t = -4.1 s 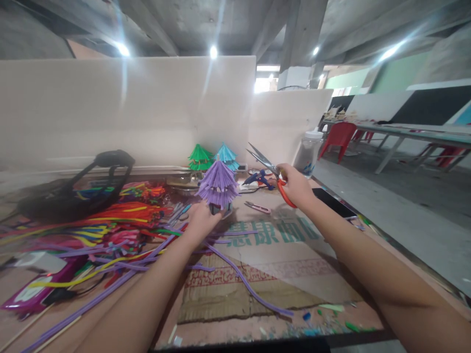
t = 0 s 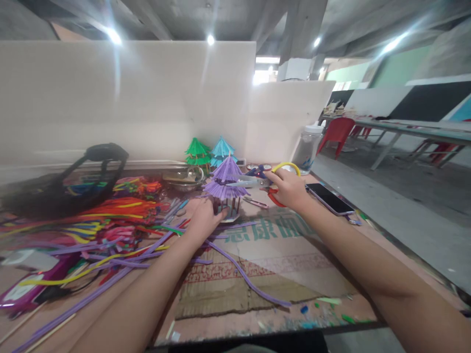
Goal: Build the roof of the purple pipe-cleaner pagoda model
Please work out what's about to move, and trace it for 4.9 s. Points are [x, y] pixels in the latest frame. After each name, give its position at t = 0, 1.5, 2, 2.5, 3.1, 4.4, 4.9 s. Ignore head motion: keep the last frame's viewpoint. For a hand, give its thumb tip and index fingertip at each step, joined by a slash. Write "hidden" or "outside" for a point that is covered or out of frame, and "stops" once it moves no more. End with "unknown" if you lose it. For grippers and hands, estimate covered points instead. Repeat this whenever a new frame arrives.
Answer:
purple pipe-cleaner pagoda: [227, 187] [228, 187] [225, 190] [223, 192] [225, 193] hidden [217, 194]
large scissors with red and yellow handles: [265, 182] [261, 186] [269, 198] [264, 206] stops
right hand: [264, 186]/[266, 177] [261, 191]/[263, 181] [269, 199]/[269, 192] [270, 196]/[267, 194] [221, 167]/[221, 167] [239, 184]/[243, 192] [228, 191]/[230, 200]

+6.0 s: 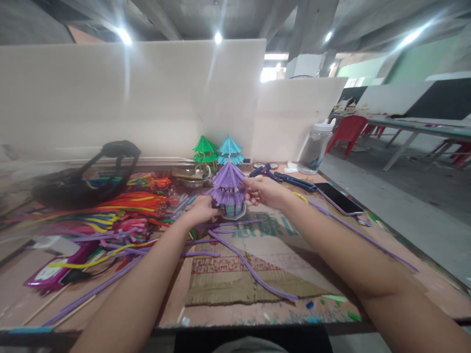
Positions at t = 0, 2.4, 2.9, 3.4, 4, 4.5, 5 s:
small thread snips: [262, 201] [262, 201] [262, 201] [262, 201] [262, 201] [256, 195] [266, 163]
right hand: [240, 181]/[240, 189] [249, 178]/[245, 176] [244, 186]/[233, 179] [266, 184]/[261, 180] [261, 199]/[262, 193] [260, 197]/[260, 198] [265, 167]/[264, 164]

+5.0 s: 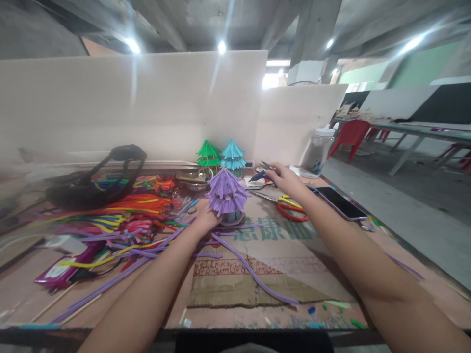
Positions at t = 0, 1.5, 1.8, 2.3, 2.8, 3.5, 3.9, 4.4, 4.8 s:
purple pipe-cleaner pagoda: [227, 196] [240, 194] stops
small thread snips: [268, 168] [265, 160] [260, 165] [256, 171] stops
right hand: [267, 171]/[266, 168] [267, 166]/[262, 161] [261, 173]/[256, 167] [256, 178]/[254, 171] stops

